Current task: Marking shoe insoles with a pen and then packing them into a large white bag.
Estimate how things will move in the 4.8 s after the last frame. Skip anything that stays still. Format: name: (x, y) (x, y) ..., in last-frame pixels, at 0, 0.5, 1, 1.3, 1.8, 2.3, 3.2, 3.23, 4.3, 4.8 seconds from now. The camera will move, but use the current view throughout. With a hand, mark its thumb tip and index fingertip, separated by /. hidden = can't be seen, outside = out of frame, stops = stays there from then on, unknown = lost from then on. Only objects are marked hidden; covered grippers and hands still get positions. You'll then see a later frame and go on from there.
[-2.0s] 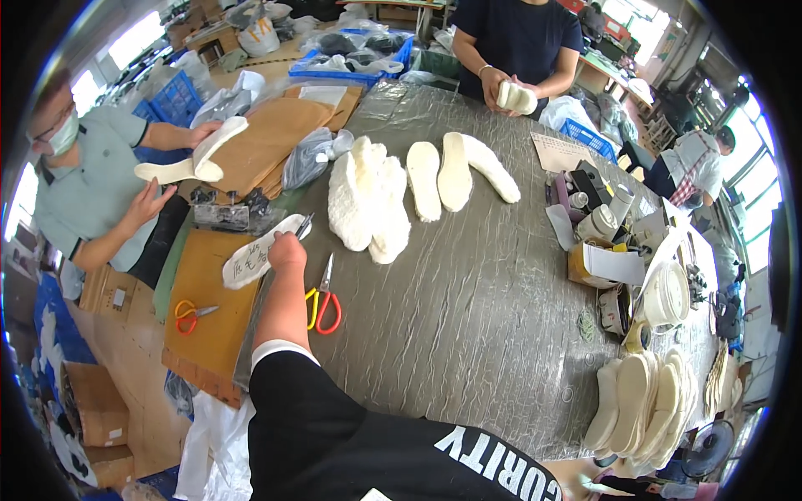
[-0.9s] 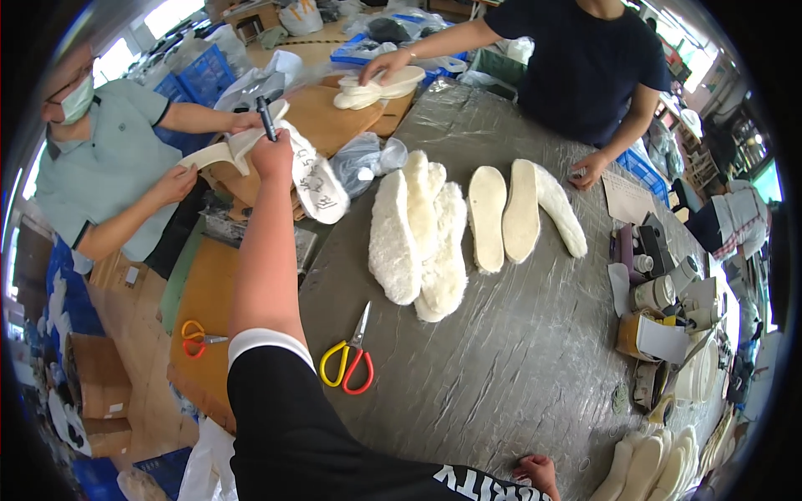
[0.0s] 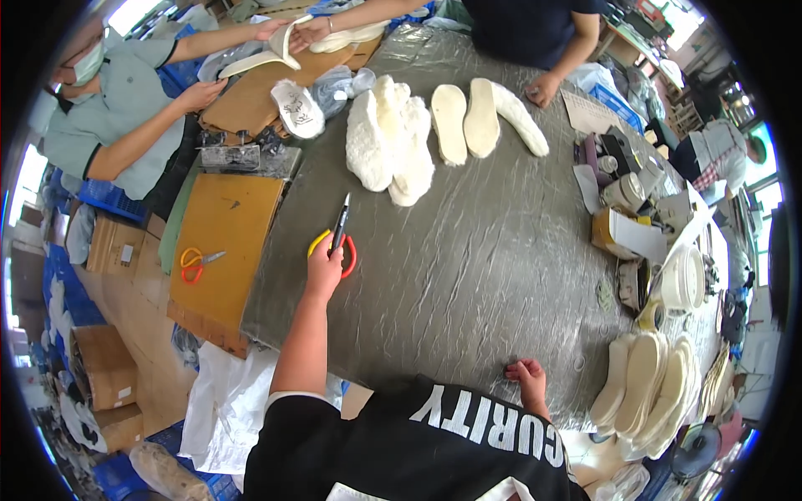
black marker pen: (340, 225) (499, 344) (639, 276) (627, 223) (617, 215) hidden hidden hidden hidden hidden
left hand: (337, 246)/(334, 232) (467, 339)/(481, 328) (449, 318)/(453, 295) (442, 319)/(447, 298) (439, 305)/(444, 285) (615, 452)/(622, 441) unknown
right hand: (518, 364)/(516, 364) (519, 357)/(516, 352) (625, 283)/(625, 275) (610, 222)/(619, 214) (513, 346)/(512, 340) (514, 462)/(515, 459) (478, 492)/(476, 490) (478, 491)/(476, 489) (475, 482)/(472, 480) (483, 477)/(478, 476)

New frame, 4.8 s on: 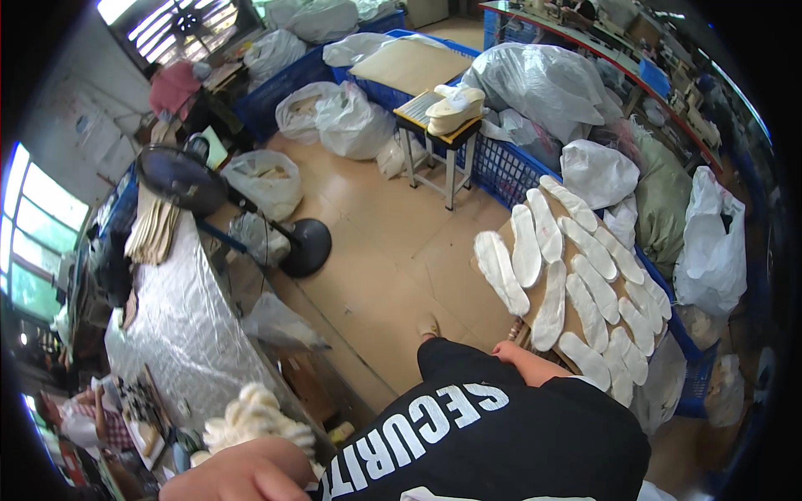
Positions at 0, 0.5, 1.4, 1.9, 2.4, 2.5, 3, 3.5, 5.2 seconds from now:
left hand: outside (315, 278)/(310, 279) (332, 188)/(332, 193) (351, 189)/(349, 194) (378, 164)/(374, 168) (382, 156)/(378, 160) (394, 156)/(389, 159) (393, 157)/(388, 161) (382, 163)/(385, 163)
right hand: (487, 360)/(490, 357) (478, 323)/(479, 330) (449, 302)/(447, 308) (468, 274)/(467, 277) (444, 258)/(441, 263) (435, 257)/(433, 264) (422, 254)/(422, 262) (408, 260)/(407, 268) (399, 238)/(400, 246)

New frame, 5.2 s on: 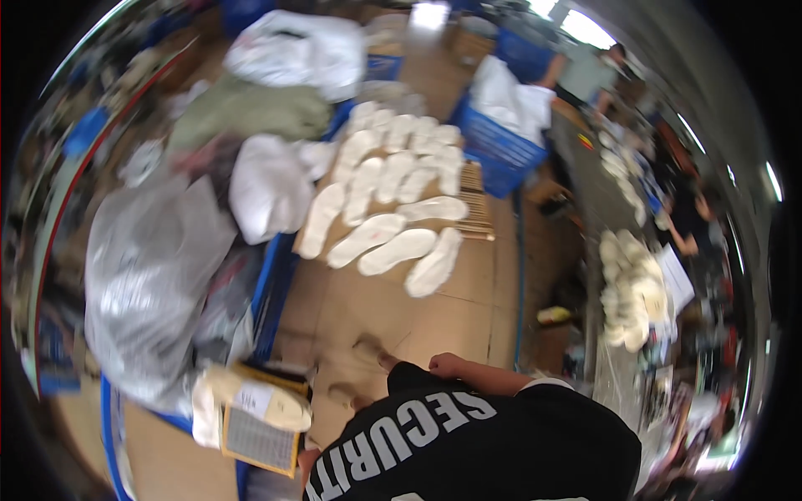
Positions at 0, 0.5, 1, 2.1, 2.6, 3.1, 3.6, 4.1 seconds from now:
left hand: (321, 450)/(317, 448) (324, 418)/(319, 417) (389, 324)/(385, 329) (618, 247)/(607, 253) (622, 283)/(615, 296) (606, 253)/(602, 253) (545, 176)/(540, 180) (519, 160)/(512, 164)
right hand: (431, 376)/(432, 372) (462, 373)/(461, 373) (527, 363)/(525, 366) (611, 386)/(602, 385) (600, 408)/(593, 410) (657, 389)/(656, 394) (623, 170)/(623, 161) (550, 112)/(551, 99)

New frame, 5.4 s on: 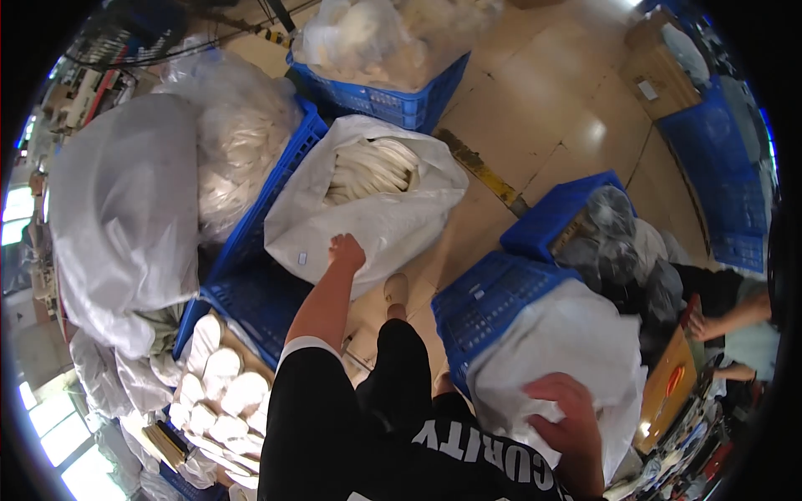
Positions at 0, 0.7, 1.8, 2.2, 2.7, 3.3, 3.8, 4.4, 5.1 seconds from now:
white woven sack of insoles: (366, 200) (371, 225) (368, 223) (363, 209) (349, 218) (325, 210) (366, 215) stops
large white bag with red writing: (558, 369) (558, 369) (558, 369) (558, 369) (558, 369) (558, 369) (572, 396) (572, 441) (572, 466)
left hand: (360, 254)/(345, 239) (335, 246)/(338, 228) (283, 226)/(293, 207) (268, 215)/(269, 194) (263, 224)/(256, 213) (264, 221)/(254, 226) (562, 412)/(578, 411) (466, 404)/(472, 377) (543, 357)/(543, 350)
right hand: (523, 418)/(528, 393) (401, 304)/(401, 310) (407, 305)/(402, 303) (388, 265)/(381, 254) (400, 316)/(394, 308) (399, 344)/(398, 327) (580, 413)/(599, 411) outside outside

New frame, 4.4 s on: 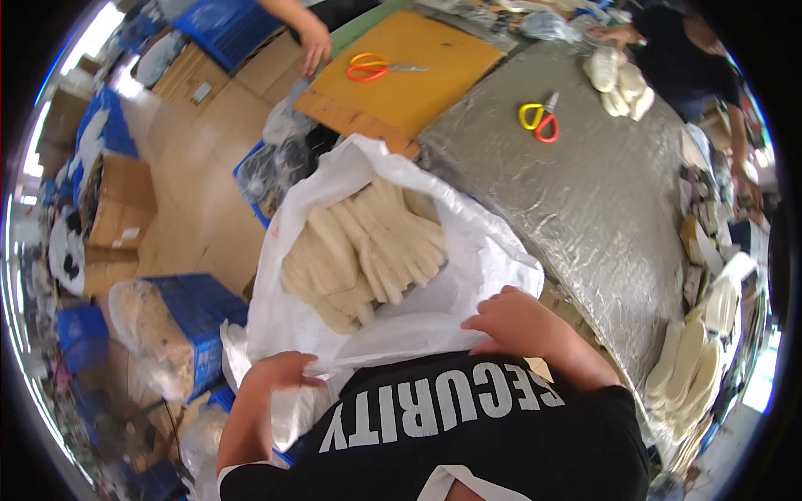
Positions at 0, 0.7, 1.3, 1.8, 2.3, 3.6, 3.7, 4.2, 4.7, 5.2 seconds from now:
large tied bundle of cream insoles: (687, 376) (687, 376) (687, 376) (687, 376) (687, 376) (691, 385) (695, 382) (701, 368) (642, 318) (557, 215)
large white bag with red writing: (382, 257) (410, 256) (661, 384) stops
left hand: (313, 381)/(309, 365) (309, 294)/(316, 284) (491, 271)/(485, 267) (558, 316)/(550, 308) (637, 314)/(623, 319) (662, 342)/(655, 343) (664, 340)/(658, 338) (653, 312)/(649, 307) (525, 280)/(529, 265) (400, 212)/(419, 193)
right hand: (476, 349)/(467, 334) (523, 323)/(530, 309) (591, 376)/(597, 368) (584, 412)/(586, 407) (674, 422)/(668, 419) unknown

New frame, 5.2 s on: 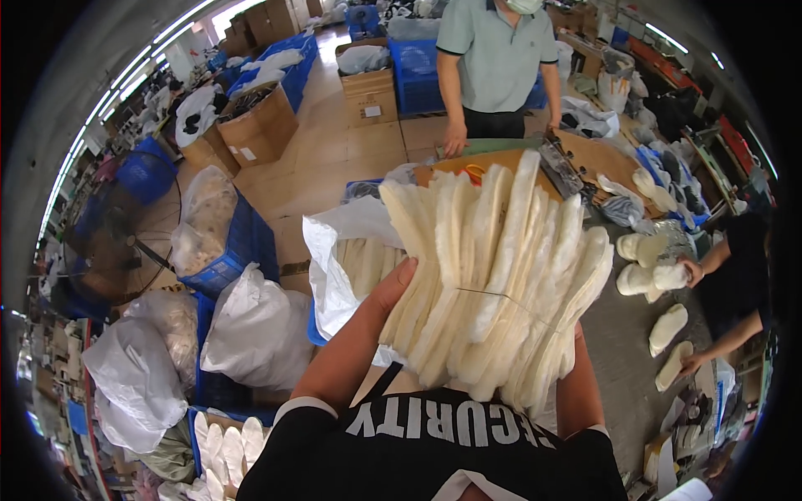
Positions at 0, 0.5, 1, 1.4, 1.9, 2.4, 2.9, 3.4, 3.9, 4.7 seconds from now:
large tied bundle of cream insoles: (491, 288) (355, 272) (364, 286) (370, 295) (388, 293) (384, 274) (397, 287) (398, 290) (391, 267) (378, 263)
large white bag with red writing: (351, 266) (351, 266) (351, 266) (351, 266) (351, 266) (332, 283) (327, 264) (329, 279) (326, 278) (311, 277)

